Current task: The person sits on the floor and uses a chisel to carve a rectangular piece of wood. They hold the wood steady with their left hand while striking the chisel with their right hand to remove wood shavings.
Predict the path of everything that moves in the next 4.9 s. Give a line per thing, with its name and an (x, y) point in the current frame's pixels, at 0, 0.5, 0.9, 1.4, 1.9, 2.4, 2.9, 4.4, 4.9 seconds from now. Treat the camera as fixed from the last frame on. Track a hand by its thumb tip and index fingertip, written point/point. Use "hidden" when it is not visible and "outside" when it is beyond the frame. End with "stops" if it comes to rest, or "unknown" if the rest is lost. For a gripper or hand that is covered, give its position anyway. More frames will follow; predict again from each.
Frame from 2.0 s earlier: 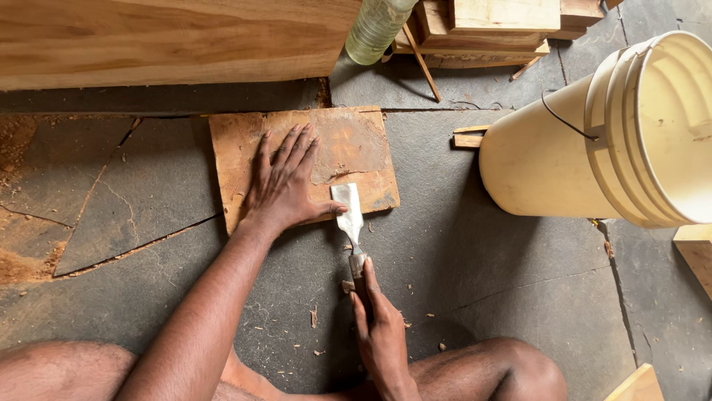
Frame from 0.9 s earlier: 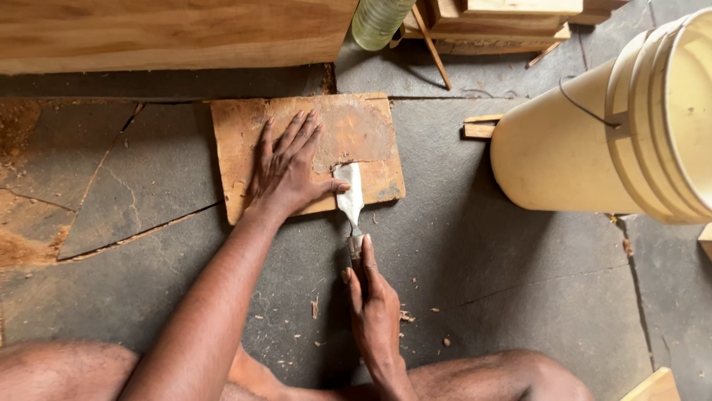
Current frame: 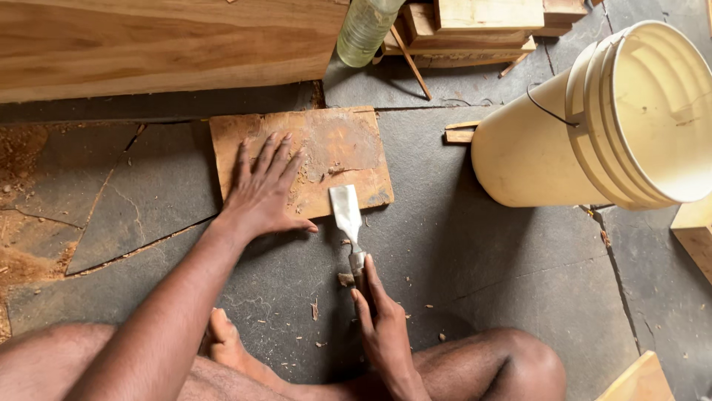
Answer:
wide chisel with wooden handle: (356, 256) (346, 255) (345, 255) (347, 268) (350, 248) (347, 250) (336, 248) (345, 244) (343, 251)
left hand: (313, 237)/(297, 150) (313, 233)/(296, 153) (311, 231)/(295, 153) (311, 233)/(287, 149) (331, 226)/(290, 145) (335, 210)/(291, 141) (333, 204)/(289, 139) (333, 207)/(293, 142) (333, 213)/(292, 144)
right hand: (353, 295)/(371, 255) (343, 292)/(361, 253) (344, 295)/(361, 260) (344, 292)/(359, 255) (351, 280)/(366, 244) (343, 276)/(360, 239) (329, 278)/(352, 242) (343, 282)/(359, 248) (342, 291)/(358, 256)

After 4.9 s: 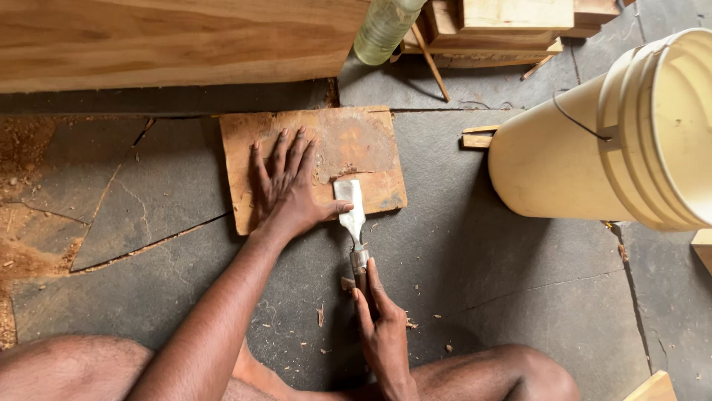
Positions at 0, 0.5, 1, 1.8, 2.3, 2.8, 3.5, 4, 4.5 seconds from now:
wide chisel with wooden handle: (358, 254) (356, 250) (348, 249) (361, 248) (354, 258) (353, 249) (350, 252) stops
left hand: (349, 213)/(309, 140) (349, 208)/(309, 136) (347, 203)/(310, 138) (335, 226)/(303, 137) (313, 238)/(302, 151) (316, 234)/(302, 149) (343, 241)/(308, 144) (340, 235)/(309, 140) (340, 233)/(310, 140)
right hand: (355, 295)/(373, 260) (352, 286)/(372, 252) (339, 289)/(360, 257) (365, 283)/(374, 254) (350, 299)/(369, 267) (350, 287)/(369, 254) (345, 286)/(365, 254) (342, 283)/(361, 251) (339, 281)/(359, 249)

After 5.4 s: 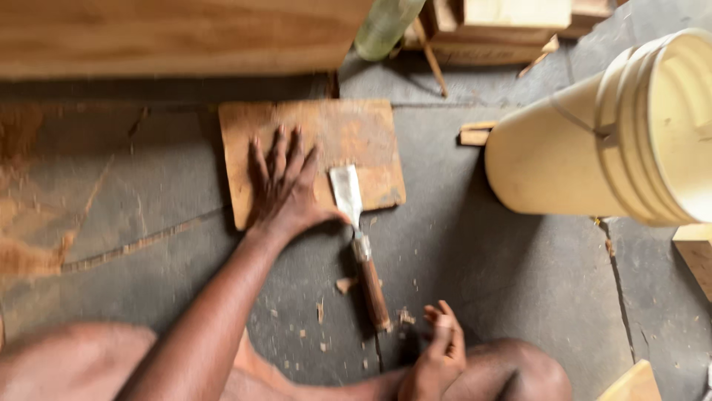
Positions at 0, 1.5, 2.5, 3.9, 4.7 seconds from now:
wide chisel with wooden handle: (360, 243) (353, 256) (347, 248) (366, 264) (350, 251)
worn rectangular wooden board: (311, 159) (306, 175) (312, 167) stops
left hand: (348, 233)/(316, 149) (297, 159)/(276, 112) (299, 153)/(280, 108) (278, 121)/(287, 114) (299, 160)/(288, 126)
right hand: (437, 315)/(439, 301) (349, 298)/(364, 261) (336, 284)/(362, 249) (353, 307)/(377, 268) (342, 299)/(361, 258)

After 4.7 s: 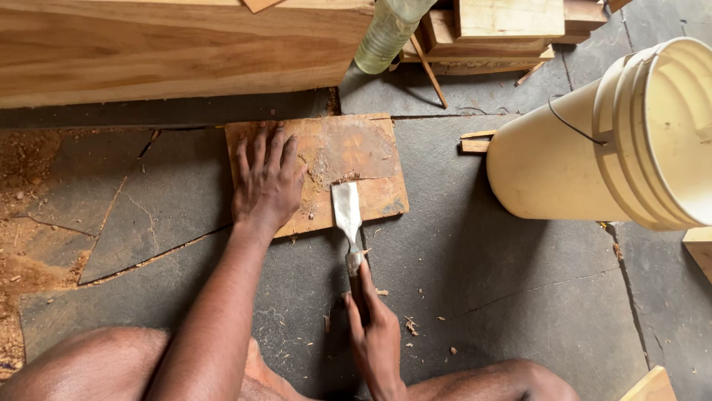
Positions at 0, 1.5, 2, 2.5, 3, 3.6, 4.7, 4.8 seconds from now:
wide chisel with wooden handle: (355, 257) (357, 253) (347, 252) (347, 257) (351, 271) (352, 257) (341, 255) (346, 258)
left hand: (303, 168)/(292, 135) (331, 234)/(308, 149) (332, 233)/(310, 149) (333, 232)/(312, 149) (327, 241)/(316, 151) (333, 241)/(316, 148) (330, 232)/(313, 147) (331, 233)/(314, 147)
right hand: (348, 305)/(367, 264) (353, 299)/(370, 260) (340, 294)/(359, 257) (342, 296)/(365, 260) (345, 317)/(362, 277) (350, 295)/(366, 255) (333, 297)/(357, 264) (336, 297)/(360, 261)

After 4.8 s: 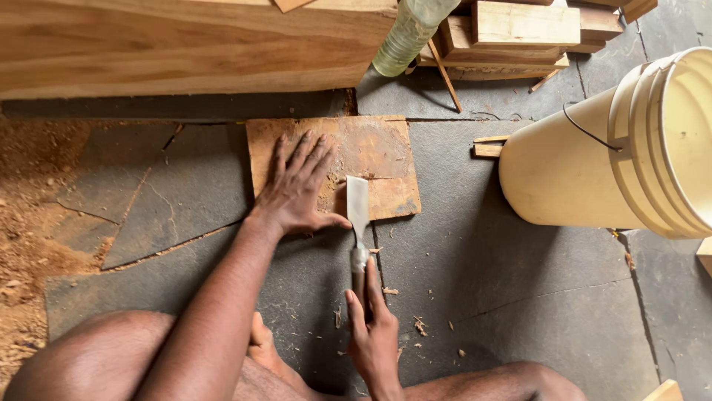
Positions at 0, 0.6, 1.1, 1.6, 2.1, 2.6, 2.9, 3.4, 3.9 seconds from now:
wide chisel with wooden handle: (359, 256) (363, 260) (362, 254) (361, 260) (357, 254) (374, 255) (368, 266) stops
left hand: (344, 232)/(330, 147) (342, 242)/(332, 149) (341, 243)/(331, 152) (341, 244)/(331, 152) (337, 237)/(336, 149) (341, 234)/(329, 148) (322, 240)/(323, 148) stops
right hand: (349, 294)/(374, 260) (358, 303)/(375, 264) (359, 302)/(374, 263) (357, 300)/(374, 261) (351, 297)/(369, 259) (377, 291)/(385, 251) (369, 312)/(381, 273) stops

